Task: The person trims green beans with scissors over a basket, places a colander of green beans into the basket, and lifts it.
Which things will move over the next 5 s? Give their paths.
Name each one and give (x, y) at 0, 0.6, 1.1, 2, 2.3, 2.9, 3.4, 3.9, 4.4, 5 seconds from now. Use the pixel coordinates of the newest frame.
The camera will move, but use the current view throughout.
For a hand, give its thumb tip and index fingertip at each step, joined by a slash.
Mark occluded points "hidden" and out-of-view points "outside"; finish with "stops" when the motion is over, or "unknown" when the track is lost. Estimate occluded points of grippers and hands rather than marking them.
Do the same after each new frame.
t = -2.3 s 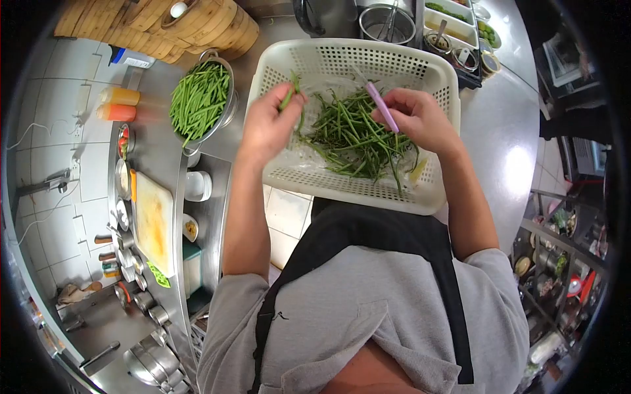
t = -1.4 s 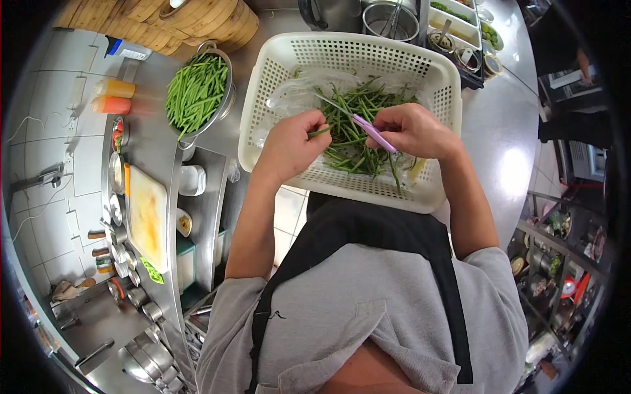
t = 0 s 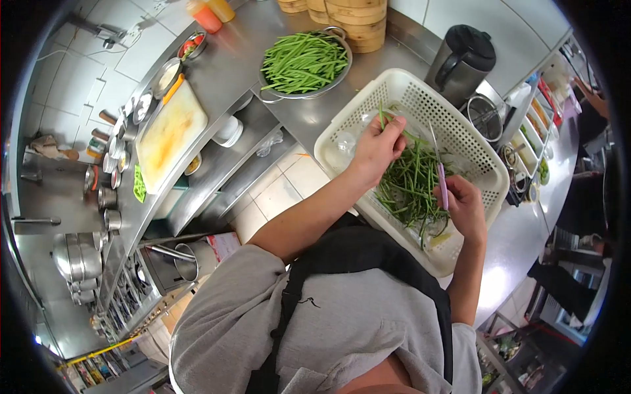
pink-handled scissors: (441, 169) (434, 171) (433, 174) (466, 156) (467, 155) (467, 153) (462, 159) (446, 170) (445, 165) (447, 173)
small handful of green beans: (384, 120) (302, 65) hidden hidden hidden hidden hidden hidden hidden hidden
small handful of green beans: hidden hidden hidden hidden hidden hidden (418, 124) (427, 142) (421, 127) (406, 119)
left hand: (402, 114)/(400, 123) (313, 70)/(296, 61) (316, 18)/(295, 14) (399, 149)/(403, 141) (415, 161)/(410, 153) (408, 164)/(409, 156) (420, 130)/(418, 123) (430, 146)/(429, 140) (424, 136)/(423, 132) (394, 101)/(403, 101)
right hand: (439, 187)/(439, 186) (435, 188)/(440, 189) (435, 189)/(441, 191) (460, 171)/(462, 174) (460, 170)/(462, 174) (462, 175)/(467, 173) (456, 177)/(458, 177) (443, 187)/(440, 190) (441, 184)/(441, 191) (445, 189)/(439, 194)

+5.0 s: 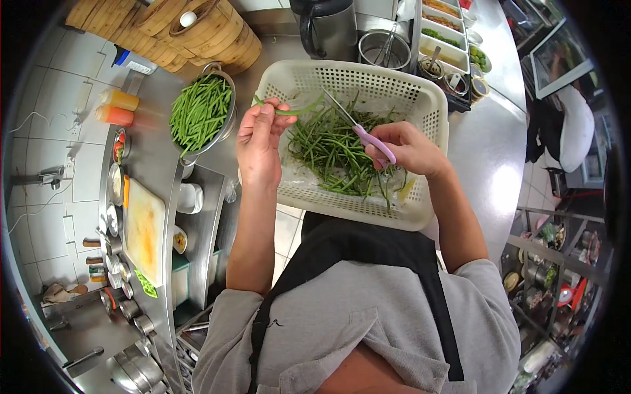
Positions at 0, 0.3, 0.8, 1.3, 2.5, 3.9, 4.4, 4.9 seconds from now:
pink-handled scissors: (360, 131) (357, 130) (382, 93) (393, 91) (367, 113) (373, 102) (372, 108) (362, 121)
small handful of green beans: (286, 111) (303, 125) (335, 113) (375, 134) (316, 102) (331, 131) (303, 106) (317, 120)
left hand: (263, 106)/(273, 98) (280, 111)/(291, 109) (341, 111)/(337, 104) (372, 144)/(371, 134) (319, 100)/(318, 98) (342, 137)/(336, 131) (324, 113)/(315, 112) (331, 123)/(321, 121)
right hand: (365, 149)/(367, 154) (364, 148)/(366, 154) (382, 108)/(379, 117) (389, 103)/(387, 114) (368, 135)/(367, 138) (370, 120)/(373, 127) (371, 121)/(372, 130) (364, 139)/(367, 145)

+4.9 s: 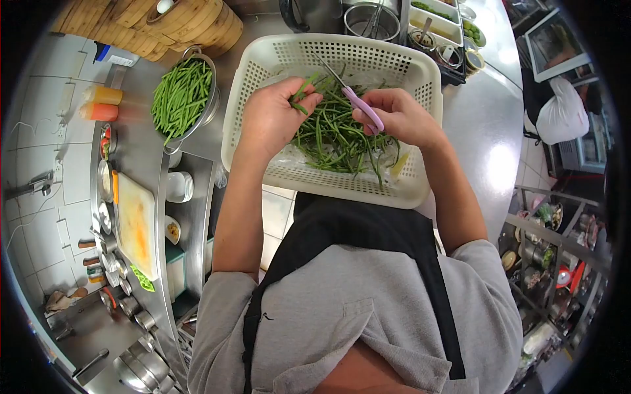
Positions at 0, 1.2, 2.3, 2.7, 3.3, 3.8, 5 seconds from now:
pink-handled scissors: (349, 93) (343, 101) (348, 98) (345, 97) (346, 103) (342, 105) (349, 93)
small handful of green beans: (301, 95) (288, 83) (288, 102) (299, 104) (269, 96) (278, 97) (286, 78)
left hand: (316, 96)/(305, 95) (294, 75)/(301, 79) (306, 104)/(295, 105) (313, 112)/(303, 110) (274, 81)/(271, 80) (280, 83)/(291, 90) (306, 81)/(304, 81)

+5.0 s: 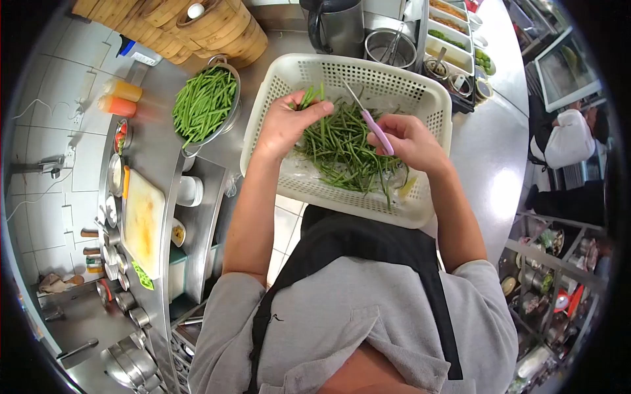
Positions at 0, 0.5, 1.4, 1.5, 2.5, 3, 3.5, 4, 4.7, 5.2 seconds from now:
small handful of green beans: (311, 98) (328, 114) (288, 96) (298, 99) (318, 112) (304, 107) (319, 118) (286, 98) (309, 101) (316, 116)
left hand: (329, 103)/(326, 102) (337, 123)/(325, 115) (281, 85)/(291, 82) (292, 90)/(302, 87) (324, 117)/(315, 111) (316, 113)/(309, 108) (334, 120)/(324, 120) (296, 91)/(297, 89) (318, 89)/(322, 96) (320, 125)/(308, 117)

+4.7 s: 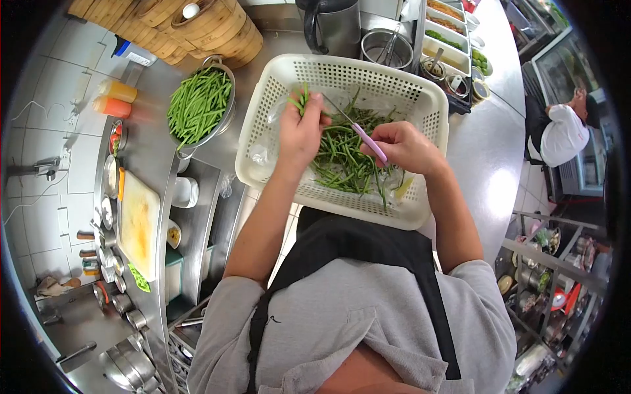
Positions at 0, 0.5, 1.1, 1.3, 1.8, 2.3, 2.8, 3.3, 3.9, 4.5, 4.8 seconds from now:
pink-handled scissors: (357, 128) (363, 121) (359, 125) (357, 127) (356, 127) (358, 123) (359, 119) (365, 112) (370, 103) stops
small handful of green beans: (305, 102) (312, 117) (311, 114) (311, 115) (312, 119) (296, 108) (305, 107) (285, 100) (319, 120) (295, 112) (296, 112)
left hand: (314, 91)/(318, 98) (316, 126)/(303, 118) (329, 121)/(322, 122) (330, 122)/(324, 123) (328, 125)/(321, 124) (298, 95)/(303, 91) (312, 102)/(317, 98) (293, 100)/(297, 100) (322, 127)/(318, 119) (328, 135)/(326, 128) (334, 133)/(330, 125)
right hand: (363, 141)/(371, 152) (369, 137)/(382, 138) (360, 144)/(375, 151) (359, 145)/(377, 151) (363, 146)/(373, 148) (361, 142)/(368, 146) (362, 139)/(369, 145) (366, 130)/(370, 134) (370, 123)/(373, 127) stops

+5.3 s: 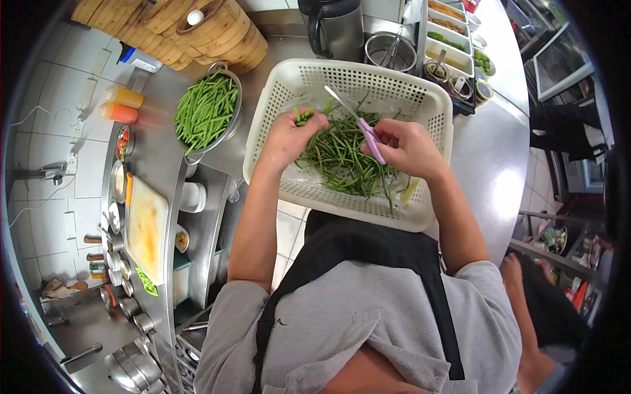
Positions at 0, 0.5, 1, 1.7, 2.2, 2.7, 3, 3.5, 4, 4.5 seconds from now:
small handful of green beans: (303, 118) (317, 127) (302, 119) (310, 117) (298, 100) (306, 104) (304, 104) (310, 108) (296, 101) (322, 111)
left hand: (324, 114)/(325, 119) (334, 129)/(327, 129) (322, 117)/(324, 121) (328, 116)/(328, 119) (300, 94)/(302, 90) (311, 97)/(313, 92) (309, 97)/(309, 91) (318, 99)/(317, 95) (299, 95)/(301, 89) (329, 104)/(329, 98)

